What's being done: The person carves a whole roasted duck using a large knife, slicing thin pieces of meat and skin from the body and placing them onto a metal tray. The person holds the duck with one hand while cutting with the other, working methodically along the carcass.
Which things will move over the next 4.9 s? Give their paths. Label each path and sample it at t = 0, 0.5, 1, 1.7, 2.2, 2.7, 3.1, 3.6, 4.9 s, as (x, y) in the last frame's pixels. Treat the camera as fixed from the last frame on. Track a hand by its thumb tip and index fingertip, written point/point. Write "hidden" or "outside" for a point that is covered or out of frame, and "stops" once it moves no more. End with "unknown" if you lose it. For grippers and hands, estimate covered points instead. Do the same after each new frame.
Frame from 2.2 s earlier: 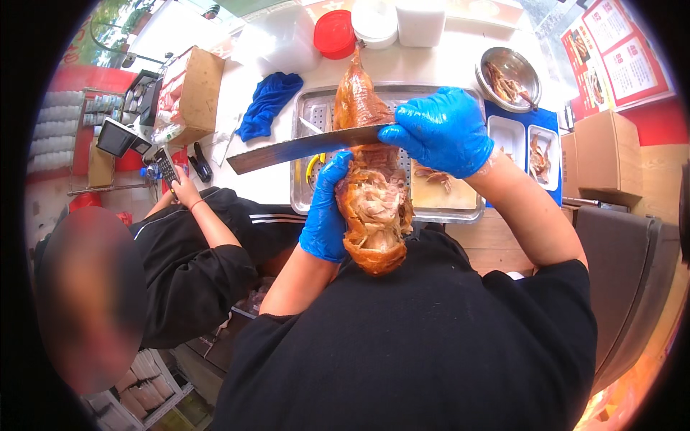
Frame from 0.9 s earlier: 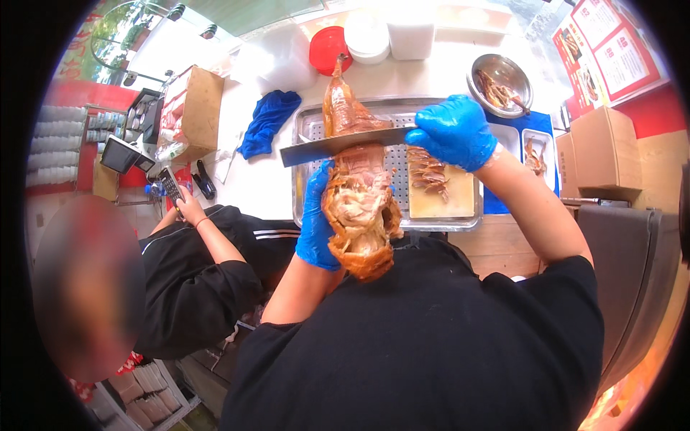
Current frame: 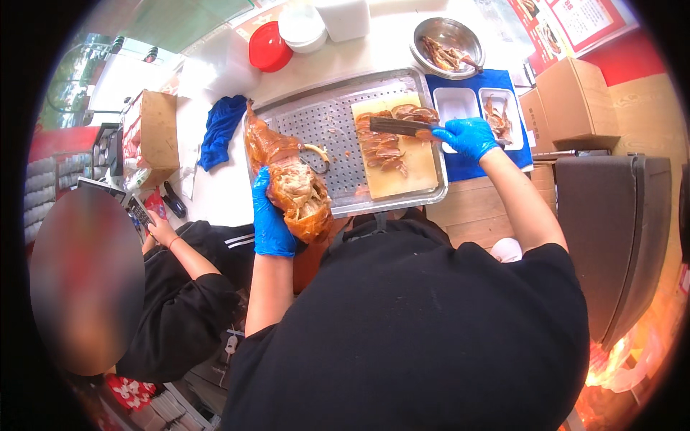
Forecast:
whole roasted duck: (291, 181) (296, 182) (317, 169) (309, 175) (306, 174) (326, 172) (321, 177) (326, 177) (314, 170)
large carving knife: (404, 127) (409, 124) (310, 102) (244, 161) (294, 137) (281, 151) (288, 151) (304, 111) (285, 116)
thin duck slice: hidden hidden hidden hidden hidden (317, 148) (321, 147) (341, 129) hidden
left hand: (263, 170)/(287, 159) (268, 173)/(295, 163) (287, 158)/(319, 146) (277, 165)/(311, 146) (272, 166)/(309, 144) (289, 159)/(327, 144) (292, 160)/(327, 141) (296, 158)/(329, 145) (284, 163)/(313, 149)
right hand: (433, 134)/(449, 135) (432, 139)/(454, 132) (361, 99)/(379, 101) (302, 129)/(337, 120) (337, 119)/(372, 109) (326, 157)/(353, 122) (330, 153)/(357, 124) (351, 118)/(361, 128) (349, 106)/(361, 98)

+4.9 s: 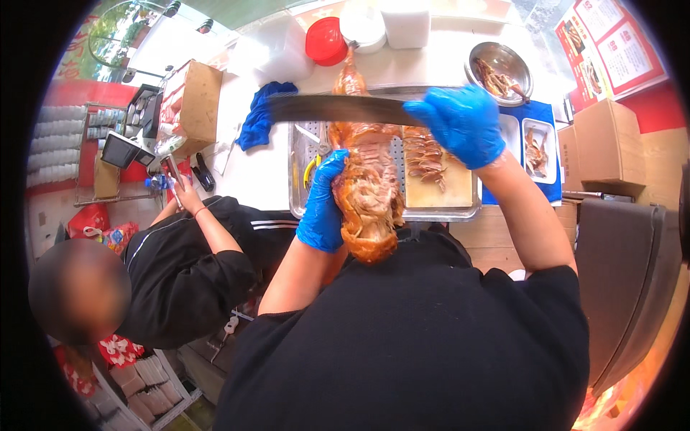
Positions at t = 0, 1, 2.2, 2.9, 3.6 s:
whole roasted duck: (364, 167) (365, 166) (358, 168) (346, 162) (342, 171)
large carving knife: (347, 109) (298, 126) (351, 128) (439, 124) (456, 143)
left hand: (337, 154)/(366, 147) (333, 157)/(368, 146) (334, 152)/(365, 146) (326, 147)/(352, 143) (318, 153)/(344, 148)
right hand: (411, 113)/(423, 108) (367, 120)/(386, 113) (398, 128)/(429, 123) (466, 142)/(481, 147) (477, 160)/(494, 160)

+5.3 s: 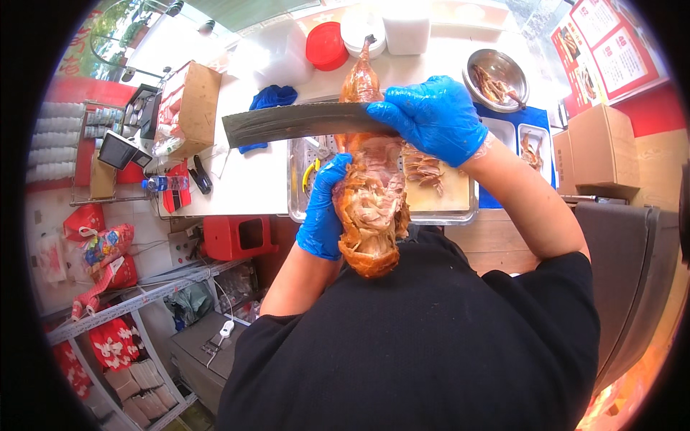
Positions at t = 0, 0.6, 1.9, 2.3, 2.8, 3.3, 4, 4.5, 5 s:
whole roasted duck: (369, 172) (347, 169) (376, 172) (341, 170) (346, 174) (366, 174) (374, 178) (367, 182) (358, 181)
large carving knife: (307, 120) (360, 111) (353, 128) (447, 151) (440, 160) (403, 95) (316, 119) (336, 127) (360, 126)
thin duck slice: hidden hidden (379, 137) (462, 164) (458, 155) hidden hidden hidden hidden
left hand: (340, 160)/(371, 151) (310, 159)/(350, 148) (351, 146)/(379, 144) (314, 154)/(340, 147) (321, 156)/(348, 149) (339, 152)/(369, 147) (341, 165)/(376, 155) (334, 167)/(370, 155) (323, 166)/(362, 158)
right hand: (375, 117)/(372, 110) (415, 109)/(434, 109) (391, 148)/(420, 138) (470, 166)/(484, 169) (463, 172)/(476, 168) (450, 111)/(459, 116) (382, 115)/(392, 108) (400, 122)/(423, 117) (416, 118)/(442, 118)

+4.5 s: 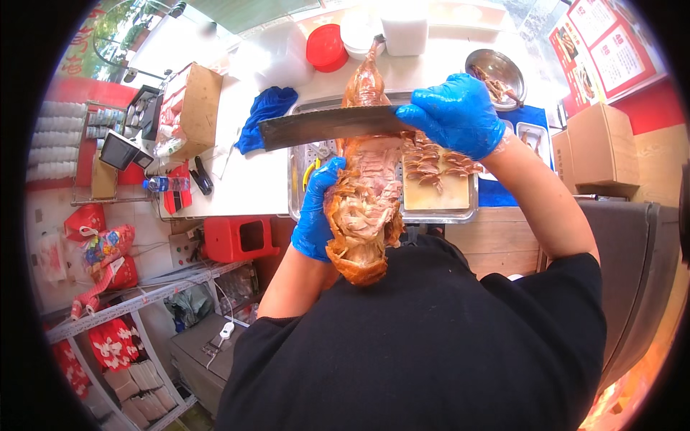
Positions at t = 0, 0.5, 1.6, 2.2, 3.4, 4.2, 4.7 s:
whole roasted duck: (367, 178) (358, 177) (371, 172) (320, 174) (364, 171) (368, 174) (357, 179)
large carving knife: (336, 124) (360, 123) (343, 124) (403, 176) (307, 119) (325, 127) (350, 126)
left hand: (334, 163)/(370, 152) (324, 162)/(362, 154) (344, 146)/(372, 142) (295, 165)/(320, 156) (326, 164)/(363, 152) (336, 163)/(362, 156) (320, 169)/(353, 158)
right hand: (399, 118)/(421, 114) (415, 115)/(441, 114) (381, 148)/(405, 138) (426, 181)/(443, 180) (371, 110)/(395, 102) (387, 116)/(412, 108) (407, 117)/(429, 113)

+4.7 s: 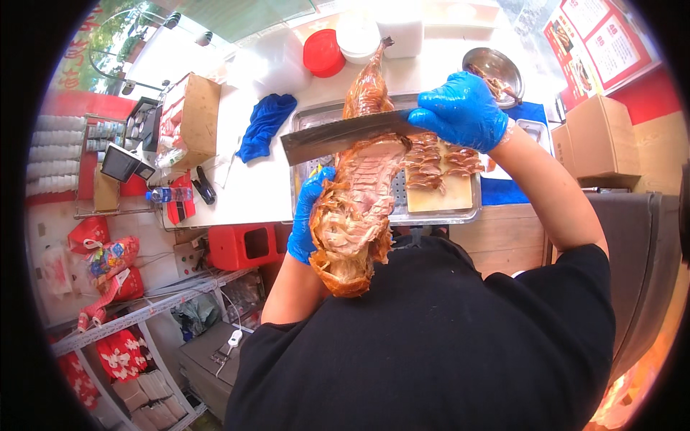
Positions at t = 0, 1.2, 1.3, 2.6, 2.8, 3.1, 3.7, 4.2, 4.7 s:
whole roasted duck: (360, 183) (393, 174) (394, 174) (339, 178) (339, 177) (340, 178) (343, 174) (370, 167) (363, 168)
large carving knife: (351, 130) (374, 127) (377, 121) (458, 156) (457, 155) (450, 155) (476, 132) (326, 112) (307, 117)
thin duck slice: hidden (395, 142) (396, 139) (470, 174) (467, 174) (461, 173) hidden hidden hidden
left hand: (323, 175)/(356, 163) (381, 151)/(395, 150) (385, 150)/(397, 149) (315, 163)/(339, 156) (317, 163)/(339, 157) (317, 165)/(340, 158) (319, 162)/(343, 155) (333, 159)/(372, 148) (327, 165)/(363, 153)
right hand: (408, 120)/(429, 115) (406, 152)/(426, 144) (407, 147)/(424, 147) (479, 173)/(491, 172) (477, 174)/(491, 173) (472, 174)/(487, 171) (495, 143)/(490, 149) (389, 81)/(408, 72) (369, 87)/(397, 86)

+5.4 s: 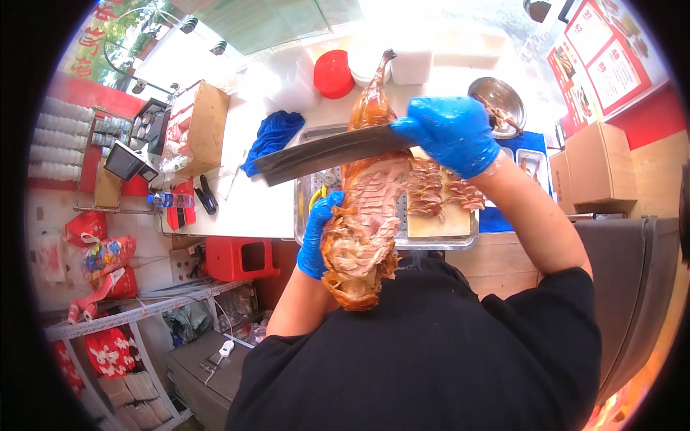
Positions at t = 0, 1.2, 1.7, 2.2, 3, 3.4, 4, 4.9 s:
whole roasted duck: (367, 199) (371, 198) (381, 186) (347, 192) (349, 194) (374, 194) (376, 195) (369, 193)
large carving knife: (334, 150) (349, 156) (362, 145) (442, 163) (453, 163) (342, 115) (347, 145) (360, 130)
thin duck slice: hidden (382, 159) (386, 158) (464, 183) hidden hidden hidden hidden
left hand: (328, 200)/(363, 188) (341, 187)/(370, 179) (374, 176)/(385, 167) (330, 178)/(350, 171) (322, 182)/(350, 173) (342, 189)/(373, 177) (341, 202)/(370, 180) (365, 187)/(382, 176)
right hand: (394, 125)/(414, 122) (393, 171)/(415, 144) (394, 169)/(420, 163) (472, 184)/(482, 187) (477, 180)/(489, 187) (404, 120)/(414, 118) (412, 135)/(425, 134) (407, 170)/(428, 131)

